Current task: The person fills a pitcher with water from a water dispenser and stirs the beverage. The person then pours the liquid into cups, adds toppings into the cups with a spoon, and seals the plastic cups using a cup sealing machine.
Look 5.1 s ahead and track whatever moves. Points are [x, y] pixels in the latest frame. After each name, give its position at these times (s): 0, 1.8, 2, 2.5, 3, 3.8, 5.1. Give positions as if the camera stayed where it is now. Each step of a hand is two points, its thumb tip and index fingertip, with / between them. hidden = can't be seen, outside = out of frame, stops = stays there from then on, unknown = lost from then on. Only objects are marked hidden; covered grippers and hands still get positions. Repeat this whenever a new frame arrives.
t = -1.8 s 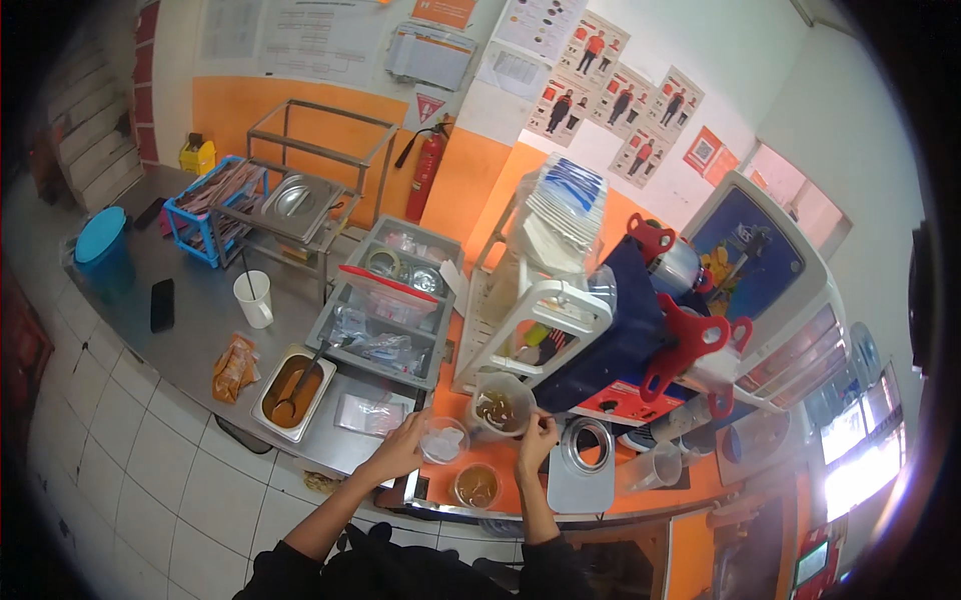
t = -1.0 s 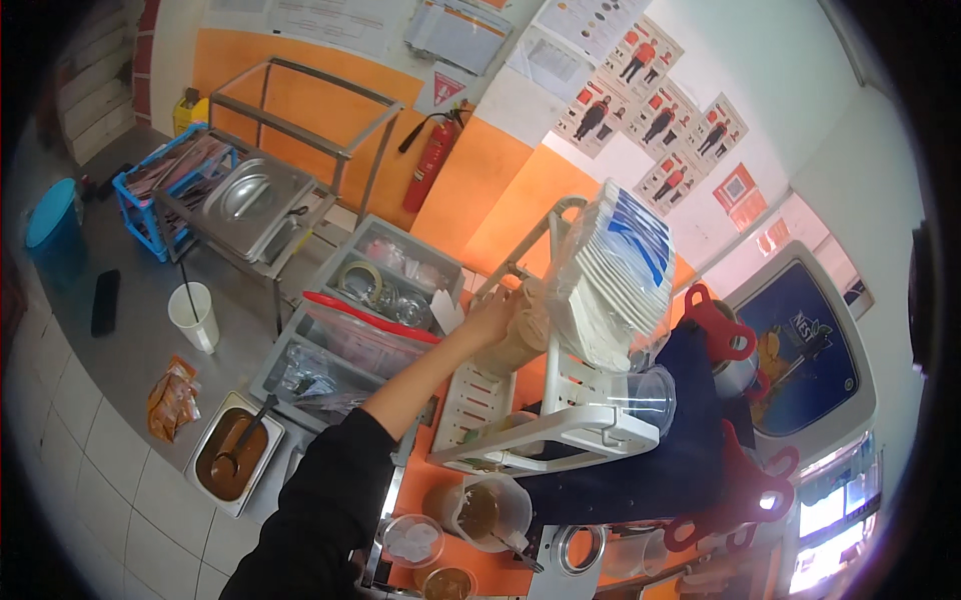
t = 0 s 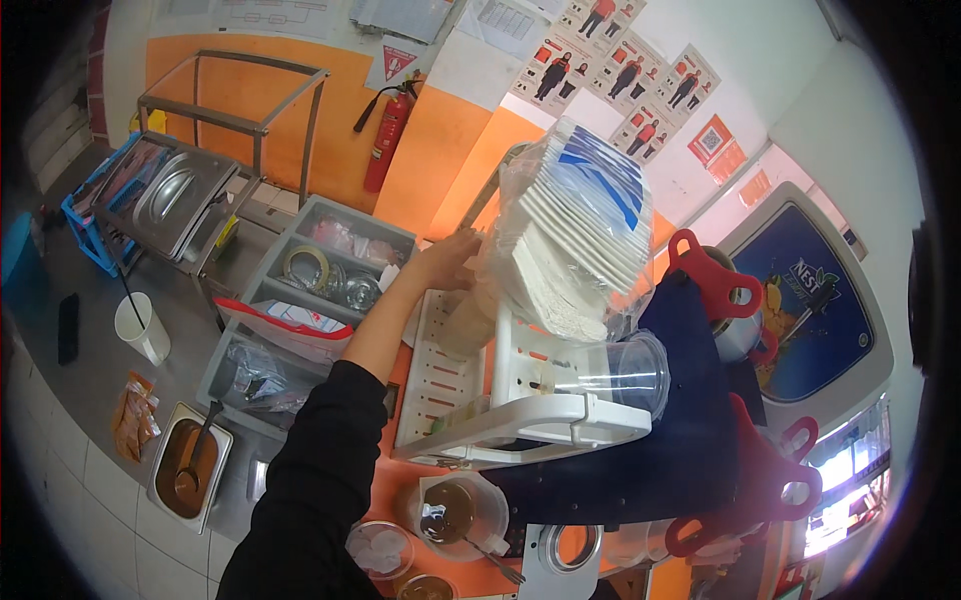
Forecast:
clear jar of white powder: [471, 312] hidden outside [665, 562] [639, 544] [629, 555] outside
round clear jar lid with yellow label: hidden hidden outside [655, 555] [630, 537] [637, 554] [688, 588]
empty clear plastic measuring pitcher: [631, 543] [631, 543] [646, 531] [711, 522] [717, 514] [703, 511] [703, 511]
right hand: [512, 573]/[553, 544] [674, 531]/[664, 527] [648, 524]/[645, 516] [719, 524]/[714, 530] [709, 522]/[721, 517] [637, 567]/[648, 537] [691, 599]/[697, 595]

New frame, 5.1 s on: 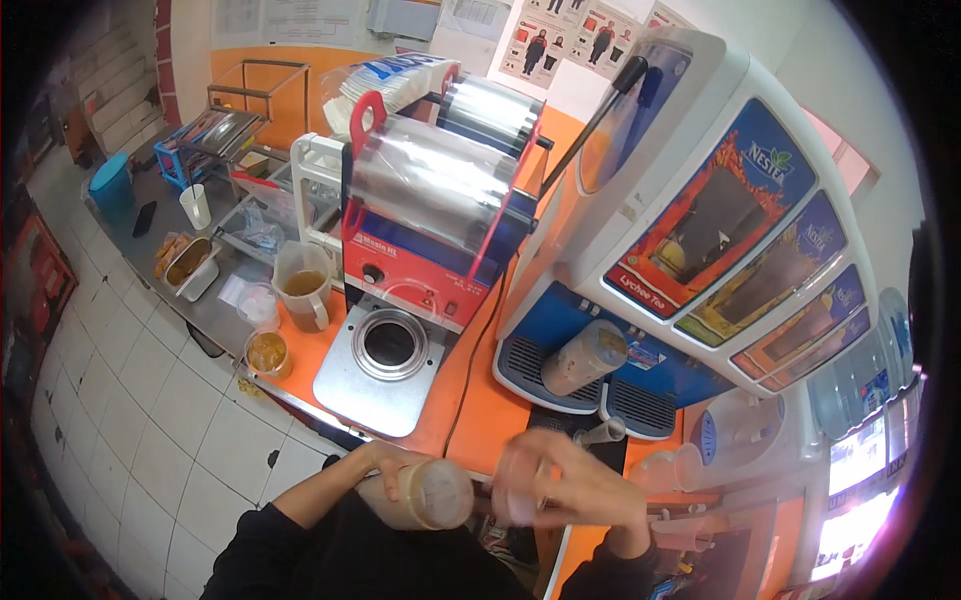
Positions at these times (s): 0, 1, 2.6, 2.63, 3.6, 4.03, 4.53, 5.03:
clear jar of white powder: [416, 496] [245, 441] [559, 502] [562, 495] [592, 449] [586, 437] [583, 432] [587, 454]
round clear jar lid with yellow label: [520, 483] [501, 430] stops
long twisted metal bar spoon: hidden [302, 275] [634, 555] [634, 545] [638, 487] [668, 471] [670, 475] [625, 484]
left hand: [392, 511]/[453, 484] [240, 467]/[261, 391] [540, 532]/[573, 482] [544, 525]/[574, 474] [584, 473]/[604, 428] [585, 462]/[588, 414] [580, 458]/[583, 409] [578, 479]/[599, 425]
right hand: [522, 508]/[495, 469] [308, 270]/[307, 265] [682, 599]/[659, 594] [681, 588]/[659, 582] [686, 513]/[671, 511] [707, 502]/[691, 499] [700, 513]/[685, 509] [664, 505]/[645, 503]

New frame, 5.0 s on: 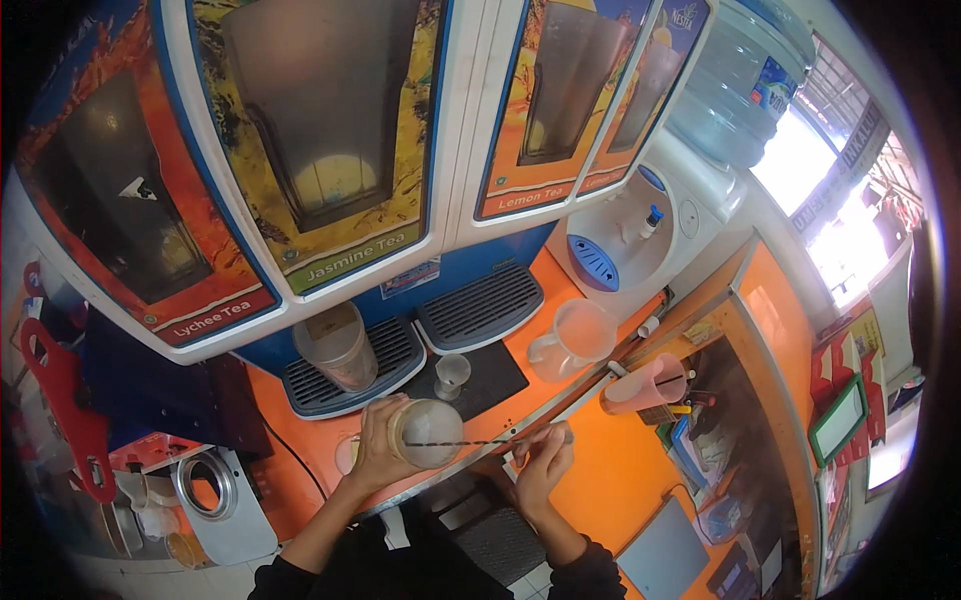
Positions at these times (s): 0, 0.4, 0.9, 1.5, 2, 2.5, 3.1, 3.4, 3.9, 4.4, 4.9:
clear jar of white powder: [425, 435] [423, 419] [414, 404] [420, 417] [426, 433] [420, 408] [411, 409] [426, 436] [423, 423] [414, 406] [413, 413]
long twisted metal bar spoon: [488, 442] [507, 415] [532, 377] [530, 425] [493, 434] [535, 383] [538, 393] [488, 452] [502, 421] [534, 382] [542, 402]
left hand: [444, 460]/[407, 400] [441, 439]/[400, 390] [435, 425]/[393, 384] [438, 438]/[397, 390] [444, 456]/[407, 400] [441, 427]/[398, 385] [432, 427]/[386, 387] [445, 452]/[402, 402] [448, 443]/[403, 394] [436, 427]/[389, 388] [435, 432]/[388, 390]
right hand: [559, 429]/[535, 438] [588, 390]/[568, 403] [610, 380]/[587, 386] [621, 426]/[593, 432] [572, 412]/[549, 425] [625, 374]/[603, 385] [607, 408]/[588, 412] [552, 459]/[536, 460] [589, 402]/[565, 413] [608, 387]/[585, 394] [638, 418]/[612, 425]

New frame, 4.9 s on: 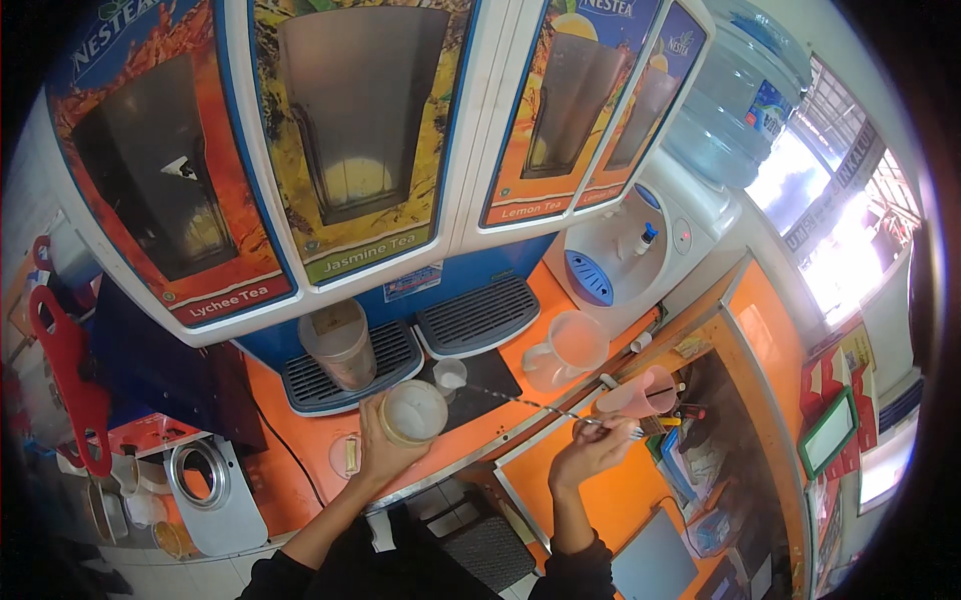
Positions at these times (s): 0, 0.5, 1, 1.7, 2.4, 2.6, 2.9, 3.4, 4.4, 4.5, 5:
clear jar of white powder: [411, 414] [424, 432] [418, 412] [392, 439] [323, 552] [297, 564] [254, 570] [109, 562] hidden [33, 363] hidden
round clear jar lid with yellow label: [347, 456] [347, 456] [347, 456] [347, 456] [347, 456] [349, 458] [263, 536] [103, 566] hidden [27, 351] hidden
long twisted metal bar spoon: [538, 405] [491, 441] [520, 398] [482, 369] [482, 368] [482, 368] [482, 368] hidden hidden hidden hidden
left hand: [431, 434]/[388, 390] [440, 454]/[404, 402] [438, 434]/[399, 392] [422, 459]/[373, 417] [357, 571]/[303, 522] [333, 588]/[271, 535] outside/[231, 539] [137, 575]/[86, 522] unknown
right hand: [629, 424]/[604, 430] [571, 429]/[547, 439] [604, 378]/[583, 391] [493, 358]/[490, 368] [375, 459]/[386, 425] [345, 472]/[340, 434] [276, 561]/[239, 501] unknown

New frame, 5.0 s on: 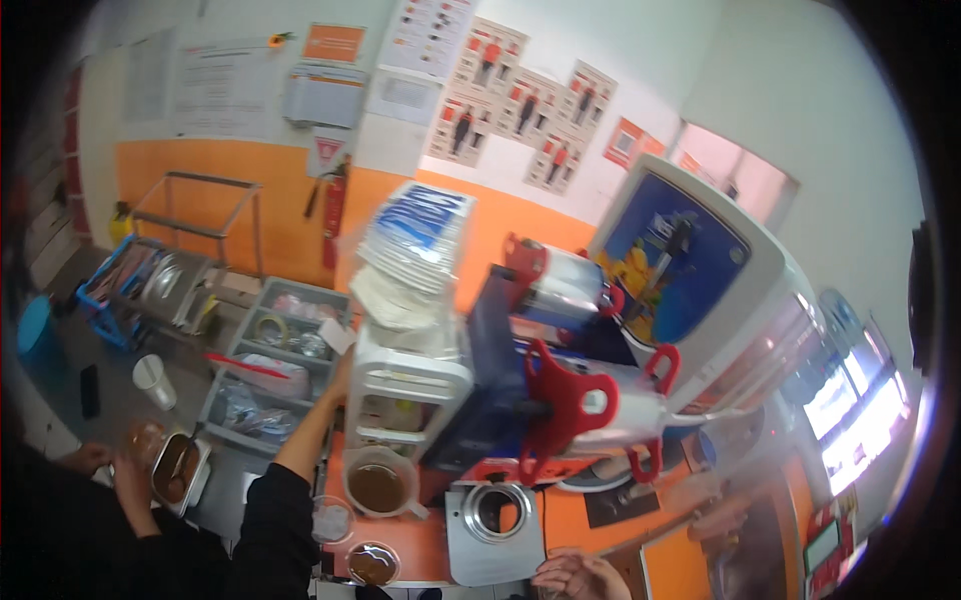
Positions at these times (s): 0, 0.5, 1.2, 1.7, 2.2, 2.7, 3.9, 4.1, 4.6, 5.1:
clear lidded jar of beige powder: [628, 449] [628, 449] [660, 501] outside [261, 365] [355, 302] hidden hidden hidden hidden
clear plastic cup of brown tea: [371, 562] [371, 562] [371, 562] [371, 562] [380, 566] hidden [384, 556] [411, 580] [519, 523] [492, 511]
left hand: [372, 362]/[362, 347] [334, 375]/[334, 359] [400, 586]/[371, 572] outside/[317, 590] [291, 376]/[230, 343] [372, 305]/[341, 278] [291, 353]/[284, 328] [258, 451]/[244, 420] [486, 596]/[469, 572] [477, 593]/[454, 568]
right hand: [588, 559]/[553, 552] [628, 470]/[653, 460] [639, 509]/[663, 484] outside/[415, 558] [384, 581]/[356, 548] [381, 565]/[366, 536] [392, 585]/[375, 545] outside/[403, 565] [515, 539]/[519, 489] [483, 528]/[514, 484]

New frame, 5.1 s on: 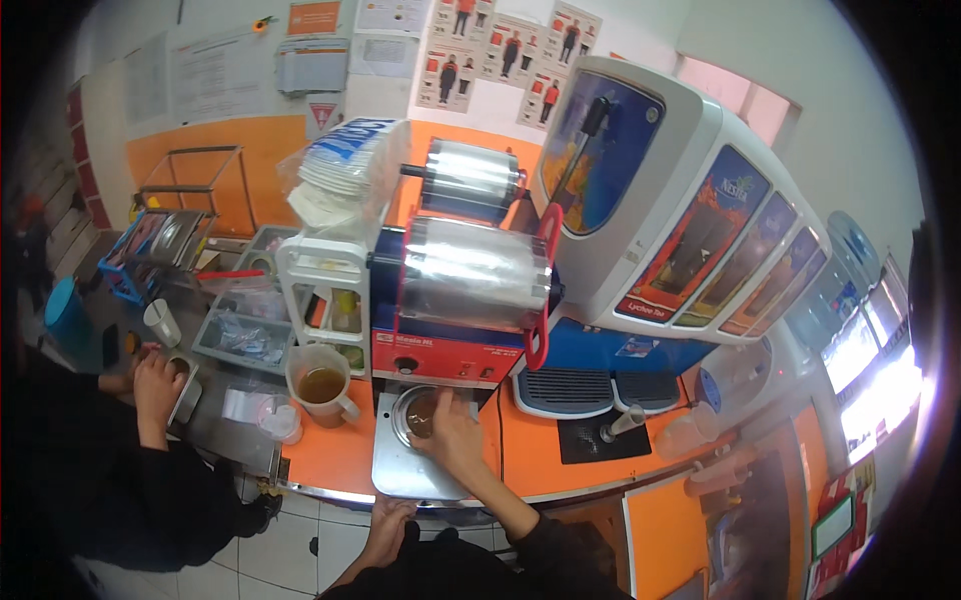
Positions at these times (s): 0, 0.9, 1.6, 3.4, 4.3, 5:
small clear measuring jigger: [623, 423] [623, 423] [648, 404] [723, 388] stops
left hand: [413, 510]/[396, 482] [584, 499]/[597, 482] [660, 413]/[655, 393] [733, 395]/[722, 382] stops
right hand: [416, 435]/[446, 387] [687, 404]/[695, 407] [732, 409]/[740, 407] [751, 378]/[754, 374] stops

